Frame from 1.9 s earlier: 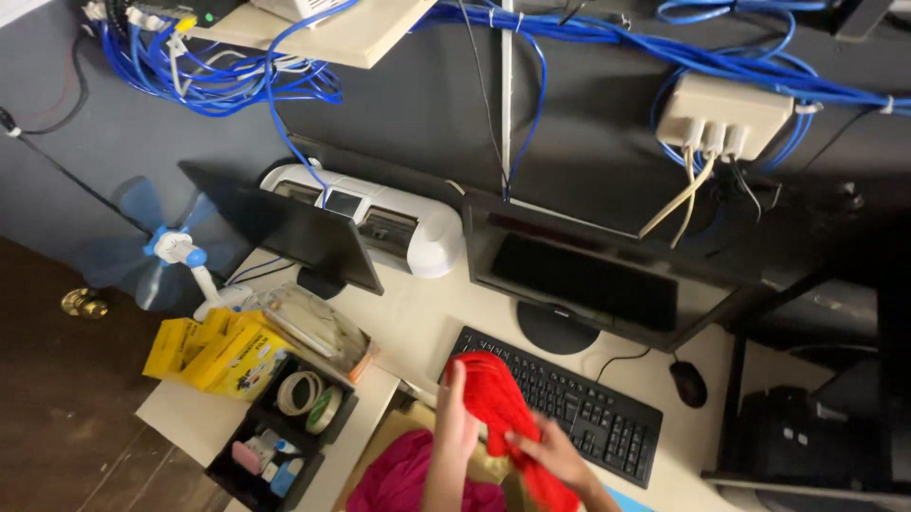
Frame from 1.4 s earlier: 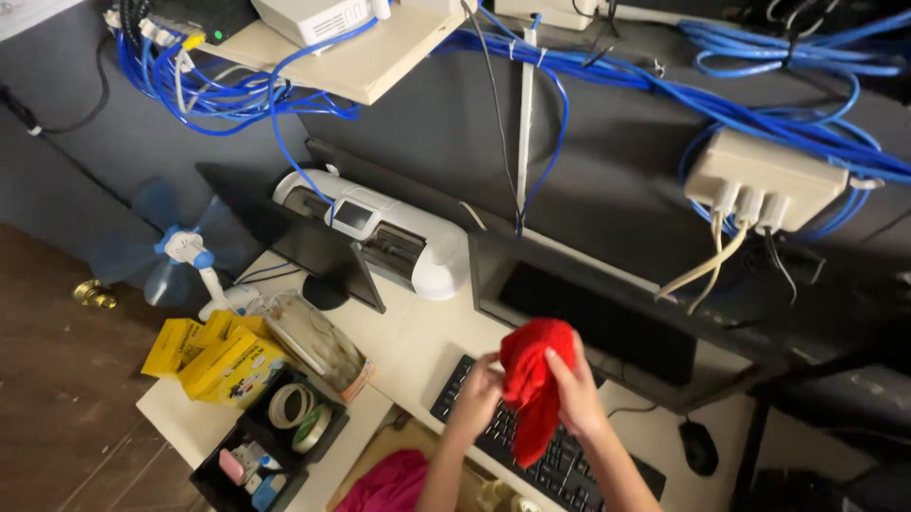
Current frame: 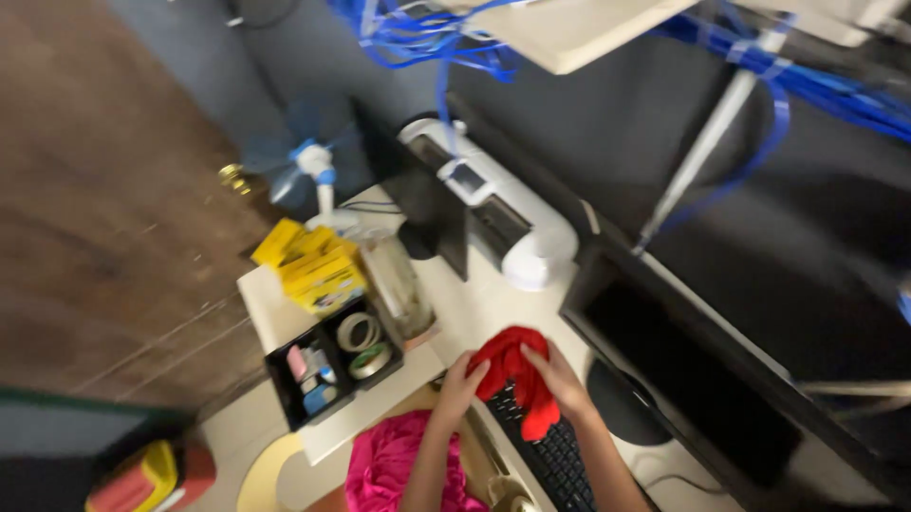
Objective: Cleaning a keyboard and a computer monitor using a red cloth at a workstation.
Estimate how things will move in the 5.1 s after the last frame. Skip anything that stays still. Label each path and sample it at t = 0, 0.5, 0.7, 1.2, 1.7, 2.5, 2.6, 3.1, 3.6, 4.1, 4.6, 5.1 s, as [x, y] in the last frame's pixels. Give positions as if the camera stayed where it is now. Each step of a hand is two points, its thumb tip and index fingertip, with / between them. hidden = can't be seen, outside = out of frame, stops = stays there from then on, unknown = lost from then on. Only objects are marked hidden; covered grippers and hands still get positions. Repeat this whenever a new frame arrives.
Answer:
red cloth: [515, 370] [364, 481] outside outside [181, 432] [209, 317] [212, 303] [272, 220] [327, 96] [368, 131] [357, 126] [381, 164]
left hand: [487, 364]/[487, 358] [320, 477]/[325, 465] outside outside [139, 445]/[158, 434] [190, 281]/[211, 285] [191, 266]/[214, 270] [260, 202]/[281, 206] [328, 122]/[341, 115] [343, 102]/[353, 95] [371, 121]/[392, 129] [366, 116]/[367, 104]
right hand: [525, 345]/[520, 336] [384, 473]/[397, 446] outside/[317, 485] outside [191, 399]/[195, 398] [241, 306]/[238, 306] [247, 299]/[246, 291] [279, 216]/[300, 211] [313, 78]/[310, 44] [345, 104]/[357, 90] [338, 99]/[349, 87] [368, 141]/[378, 129]

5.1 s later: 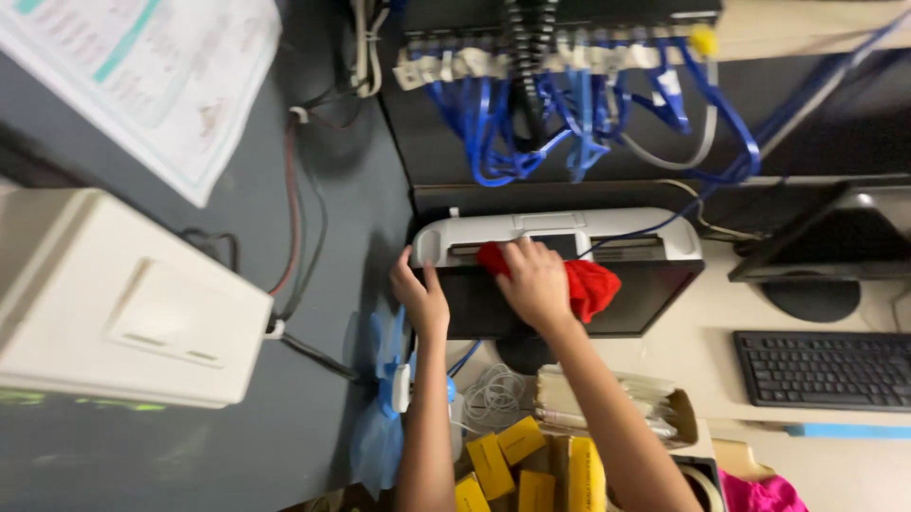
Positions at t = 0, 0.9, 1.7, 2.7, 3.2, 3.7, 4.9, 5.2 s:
red cloth: [572, 282] [649, 273] [598, 293] [600, 333] [575, 325] [489, 333] [580, 340] [565, 336]
left hand: [429, 261]/[409, 248] [571, 258]/[567, 255] [582, 260]/[579, 263] [584, 255]/[580, 257] [584, 257]/[580, 258] [577, 258]/[574, 258] stops
right hand: [499, 278]/[507, 252] [657, 271]/[668, 245] [604, 268]/[617, 245] [645, 315]/[638, 300] [599, 311]/[580, 290] [558, 303]/[548, 293] [586, 328]/[604, 319] [548, 314]/[555, 312]

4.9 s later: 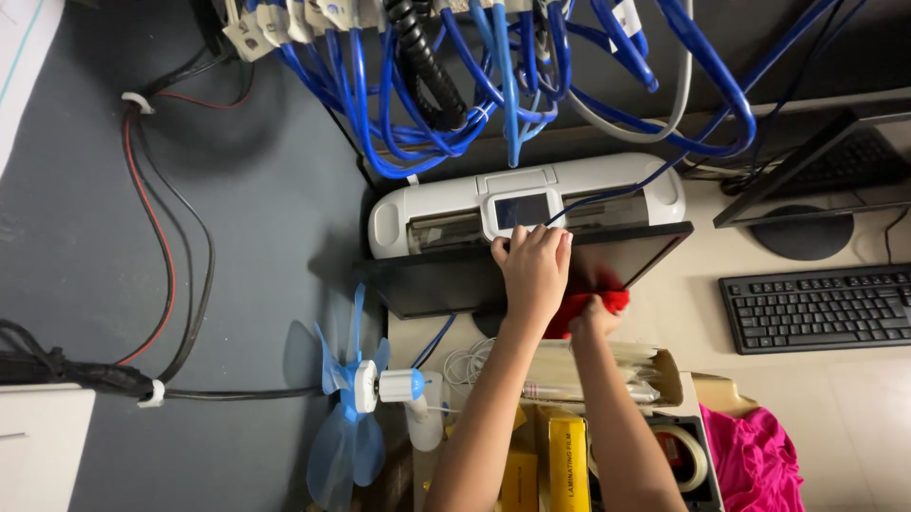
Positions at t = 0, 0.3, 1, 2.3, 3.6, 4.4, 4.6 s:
red cloth: [584, 307] [566, 307] [582, 302] [390, 335] [557, 323] [486, 348] [498, 348]
left hand: [568, 237]/[563, 239] [567, 239]/[562, 239] [572, 243]/[563, 239] [567, 251]/[550, 247] [459, 310]/[466, 303] [508, 382]/[511, 364] [508, 396]/[509, 387]
right hand: [589, 293]/[608, 281] [545, 285]/[552, 281] [555, 287]/[568, 274] [388, 354]/[396, 325] [486, 354]/[478, 345] [522, 349]/[506, 347] [540, 337]/[524, 333]

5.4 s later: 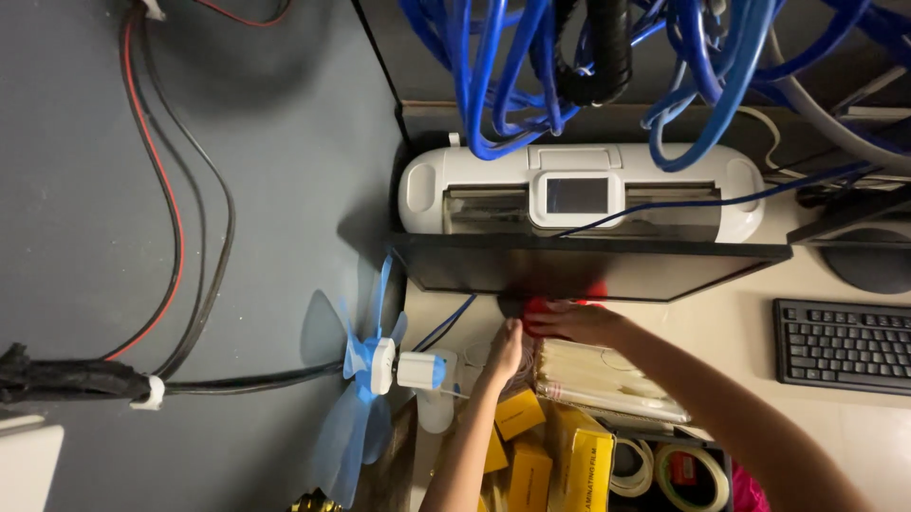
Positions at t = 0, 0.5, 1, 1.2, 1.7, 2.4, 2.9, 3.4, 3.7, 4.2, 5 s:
red cloth: [544, 309] [544, 317] [551, 329] [562, 323] [561, 324] [770, 348] [621, 329] [572, 363] [498, 363] [474, 383] [495, 380]
black computer monitor: [569, 267] [569, 267] [569, 267] [569, 267] [569, 267] [582, 298] [580, 320] [561, 350] [557, 348] [545, 374] [548, 376]
left hand: [522, 319]/[527, 331] [498, 309]/[501, 306] [526, 321]/[503, 310] [531, 322]/[505, 310] [527, 321]/[505, 307] [584, 298]/[575, 264] [569, 338]/[552, 310] [518, 357]/[486, 337] [479, 372]/[457, 355] [486, 401]/[471, 392] [499, 406]/[479, 395]
right hand: [550, 325]/[531, 319] [525, 329]/[499, 318] [568, 347]/[541, 320] [565, 328]/[561, 310] [575, 332]/[544, 321] [767, 370]/[729, 334] [636, 366]/[595, 309] [533, 332]/[494, 307] [444, 332]/[407, 317] [418, 373]/[371, 361] [411, 361]/[384, 367]

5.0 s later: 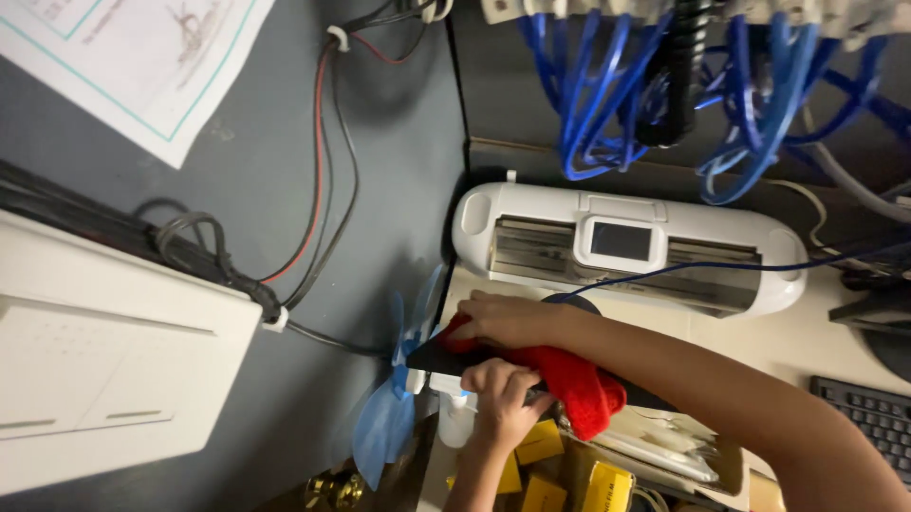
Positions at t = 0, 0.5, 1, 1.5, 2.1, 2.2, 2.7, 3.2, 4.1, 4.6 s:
red cloth: [552, 370] [631, 354] [626, 377] [623, 358] [691, 350] [660, 346] [544, 318] [521, 309] [535, 308] [692, 370]
black computer monitor: [598, 375] [594, 371] [604, 381] [608, 372] [629, 370] [629, 366] [618, 358] [588, 346] [591, 346] [632, 350]
left hand: [550, 397]/[538, 380] [560, 399]/[542, 379] [561, 404]/[548, 384] [560, 395]/[547, 380] [563, 392]/[562, 370] [564, 389]/[562, 368] [554, 389]/[556, 364] [552, 390]/[554, 366] [551, 384]/[552, 361] [564, 376]/[567, 356]
right hand: [481, 343]/[456, 346] [638, 356]/[600, 371] [585, 375]/[551, 362] [650, 383]/[613, 365] [686, 356]/[657, 326] [638, 347]/[606, 317] [517, 309]/[497, 300] [495, 299]/[484, 295] [518, 304]/[512, 289] [682, 352]/[669, 337]

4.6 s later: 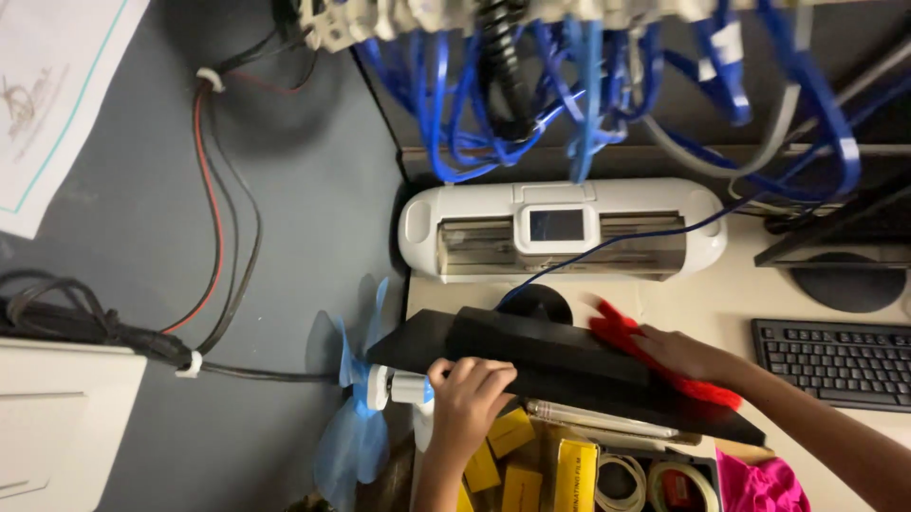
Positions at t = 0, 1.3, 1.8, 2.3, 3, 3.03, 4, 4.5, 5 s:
red cloth: [655, 358] [723, 406] [684, 348] [831, 415] outside outside outside outside outside
black computer monitor: [555, 368] [606, 384] [587, 400] [591, 444] outside outside hidden hidden hidden
left hand: [515, 395]/[512, 376] [523, 307]/[507, 290] [577, 338]/[577, 283] [593, 355]/[592, 308] outside outside unknown
right hand: [641, 343]/[630, 329] [744, 378]/[747, 354] [634, 320]/[625, 285] [816, 413]/[811, 378] outside outside outside outside outside

